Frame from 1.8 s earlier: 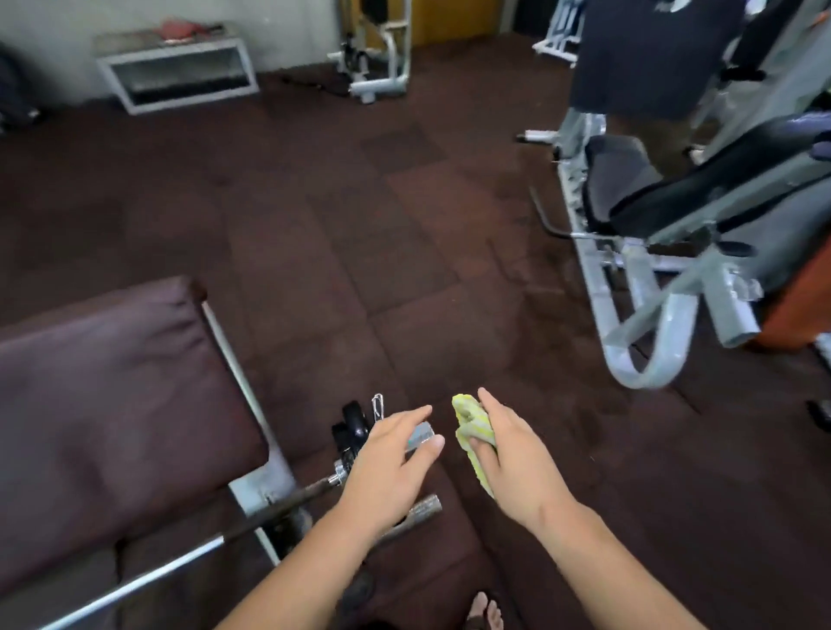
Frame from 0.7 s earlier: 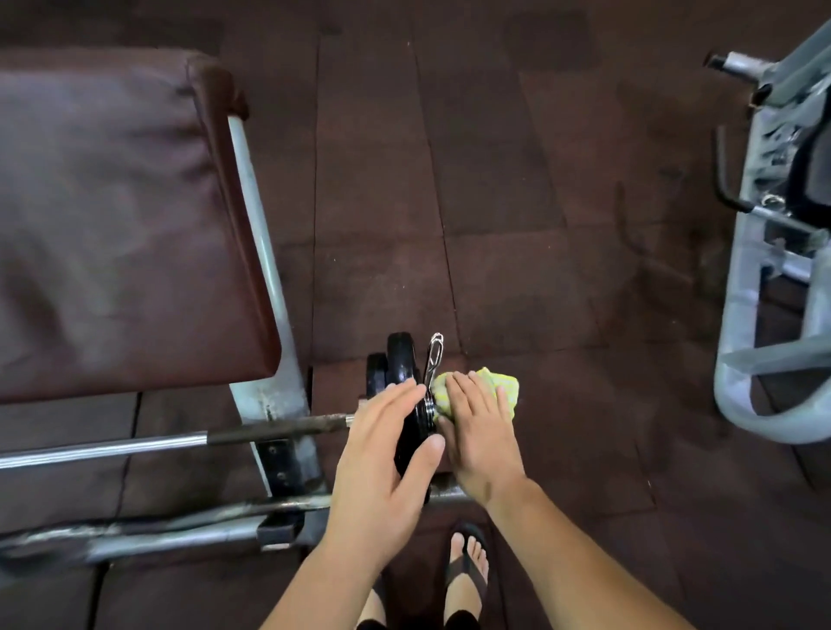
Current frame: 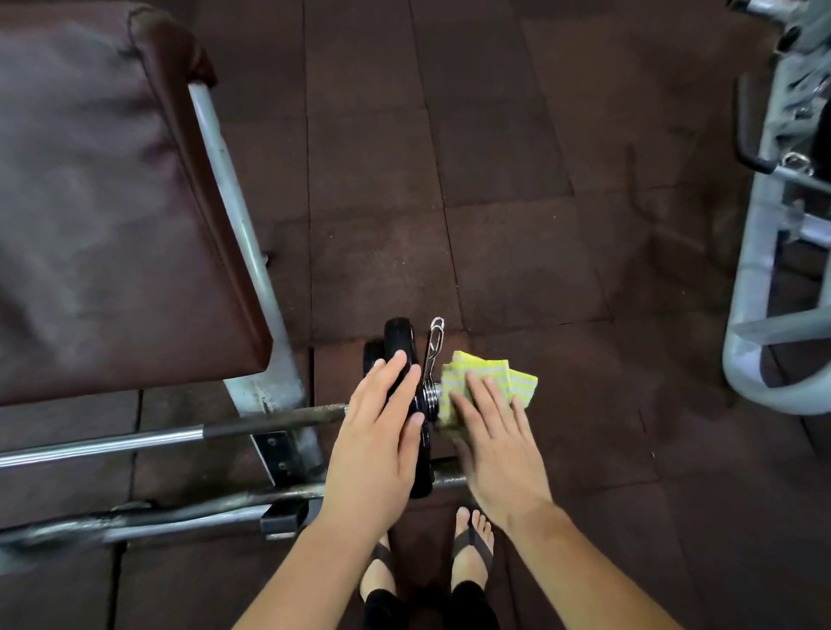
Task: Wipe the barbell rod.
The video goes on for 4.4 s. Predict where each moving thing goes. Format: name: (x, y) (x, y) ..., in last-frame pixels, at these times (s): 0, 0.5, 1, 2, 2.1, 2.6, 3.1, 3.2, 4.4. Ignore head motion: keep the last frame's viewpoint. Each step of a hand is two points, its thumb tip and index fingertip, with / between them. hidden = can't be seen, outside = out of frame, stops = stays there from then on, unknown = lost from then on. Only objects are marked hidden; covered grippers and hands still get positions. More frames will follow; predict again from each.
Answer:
yellow-green striped cloth: (483, 381) (482, 382) (485, 384) (484, 386) (492, 387) (494, 386) (464, 392) (453, 393) (475, 478)
left hand: (414, 413)/(412, 366) (413, 412)/(411, 366) (415, 416)/(412, 368) (415, 416)/(411, 367) (415, 415)/(412, 367) (414, 415)/(412, 368) (414, 415)/(411, 367) (414, 415)/(412, 368) (412, 443)/(394, 376)
right hand: (463, 432)/(463, 388) (471, 447)/(457, 392) (461, 439)/(441, 380) (449, 403)/(451, 372) (460, 401)/(463, 368) (463, 403)/(468, 364) (468, 399)/(469, 362) (451, 393)/(459, 363) (478, 459)/(466, 409)

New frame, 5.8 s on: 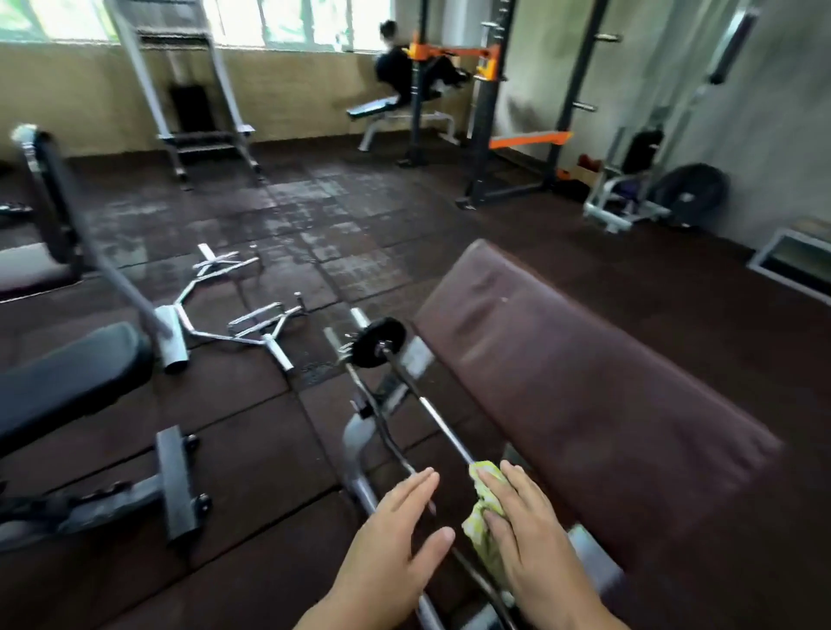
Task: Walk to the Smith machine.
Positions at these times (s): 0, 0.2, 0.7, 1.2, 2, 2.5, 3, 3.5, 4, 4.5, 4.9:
yellow-green striped cloth: (484, 513) (361, 446) (148, 399) outside outside outside hidden hidden hidden hidden hidden
left hand: (443, 529)/(434, 466) (316, 469)/(310, 419) (108, 427)/(90, 397) outside outside unknown
right hand: (481, 509)/(466, 466) (354, 440)/(341, 405) (147, 398)/(132, 380) outside outside outside unknown

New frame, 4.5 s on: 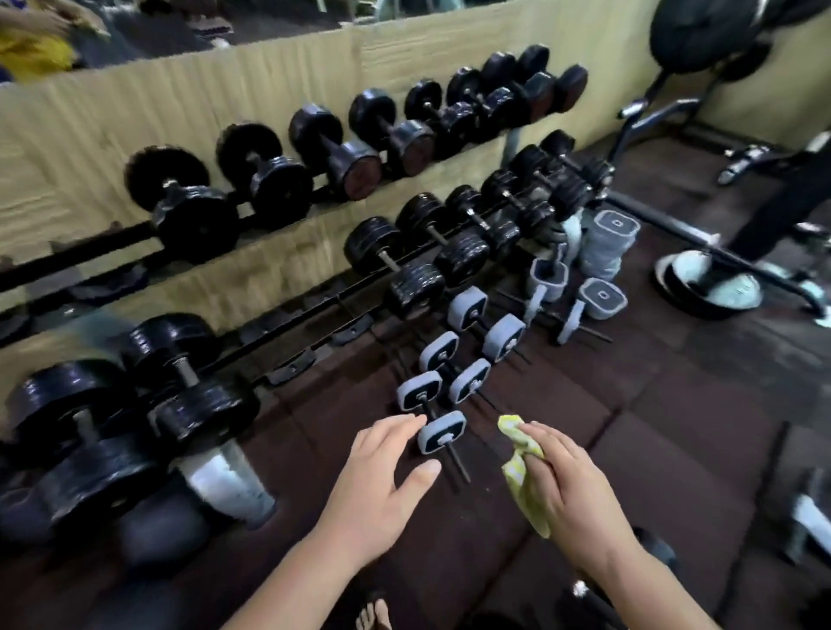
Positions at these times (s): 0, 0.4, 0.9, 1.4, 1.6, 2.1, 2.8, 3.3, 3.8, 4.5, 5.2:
yellow-green striped cloth: (522, 470) (598, 408) (726, 342) (824, 313) outside outside outside outside outside outside outside
left hand: (435, 460)/(427, 413) (521, 359)/(525, 331) (666, 292)/(669, 275) (769, 243)/(773, 236) (791, 212)/(797, 207) outside outside outside outside outside outside
right hand: (531, 456)/(511, 430) (612, 406)/(604, 369) (740, 346)/(751, 303) (830, 319)/outside outside outside outside outside outside outside outside

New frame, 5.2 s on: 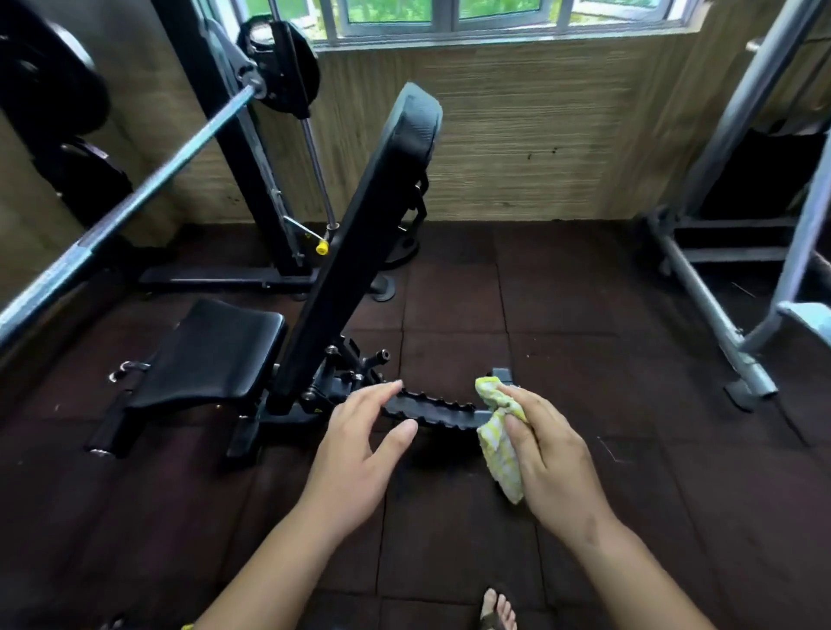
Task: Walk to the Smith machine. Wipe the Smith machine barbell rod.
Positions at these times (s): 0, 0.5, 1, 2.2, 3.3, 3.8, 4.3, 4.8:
yellow-green striped cloth: (499, 436) (403, 310) (206, 256) (37, 284) outside outside outside (5, 307)
left hand: (409, 422)/(404, 380) (337, 315)/(323, 287) (143, 275)/(128, 255) outside outside outside outside outside
right hand: (512, 420)/(496, 389) (403, 291)/(382, 270) (208, 238)/(181, 224) (25, 302)/outside outside outside outside (2, 332)/outside

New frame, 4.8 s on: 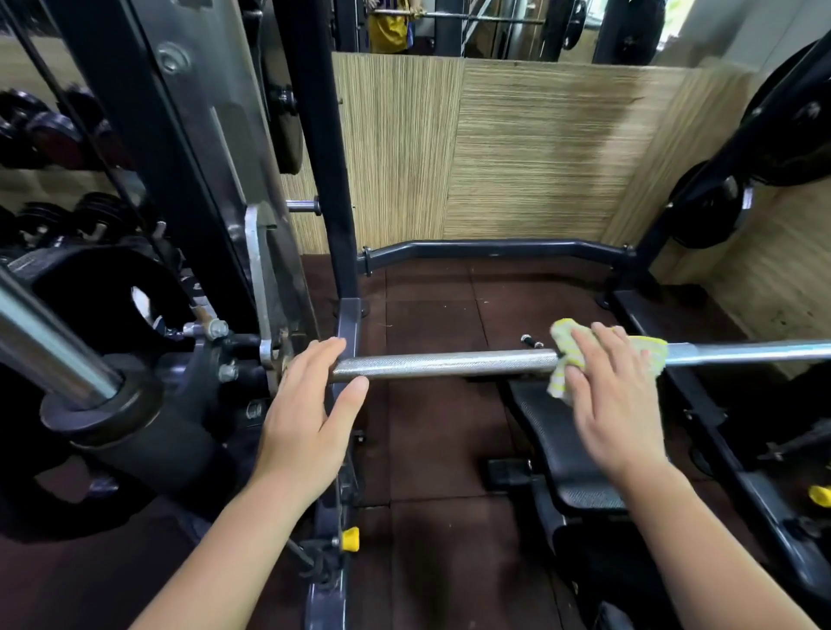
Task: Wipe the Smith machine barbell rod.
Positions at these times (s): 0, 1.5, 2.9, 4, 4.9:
yellow-green striped cloth: (600, 355) (499, 373) (428, 369) hidden (594, 369)
left hand: (356, 381)/(347, 338) (361, 395)/(352, 352) (357, 398)/(360, 358) unknown
right hand: (574, 371)/(577, 337) (448, 377)/(457, 336) (437, 380)/(434, 345) unknown

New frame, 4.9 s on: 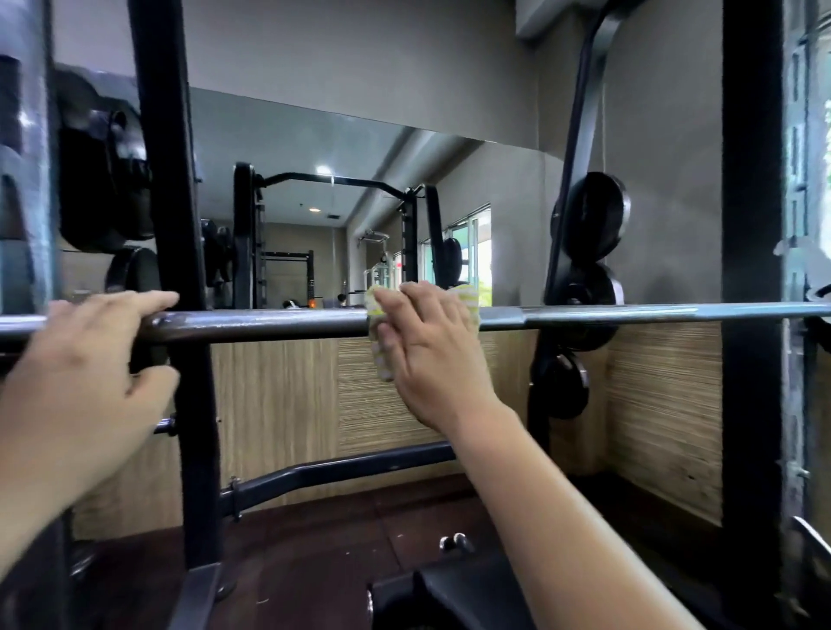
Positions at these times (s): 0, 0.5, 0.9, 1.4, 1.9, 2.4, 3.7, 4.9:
yellow-green striped cloth: (415, 320) (360, 318) (193, 328) (370, 321) (383, 300) (480, 298) (669, 302) (745, 298)
left hand: (151, 373)/(169, 293) (37, 384)/(64, 300) (26, 380)/(33, 283) (262, 318)/(270, 280) (321, 314)/(334, 303) (417, 305)/(416, 295) (606, 281)/(606, 286) (702, 265)/(689, 268)
right hand: (392, 324)/(386, 292) (317, 334)/(324, 294) (168, 343)/(170, 291) (381, 321)/(380, 297) (367, 312)/(364, 298) (457, 298)/(461, 303) (666, 287)/(669, 304) (734, 291)/(735, 300)

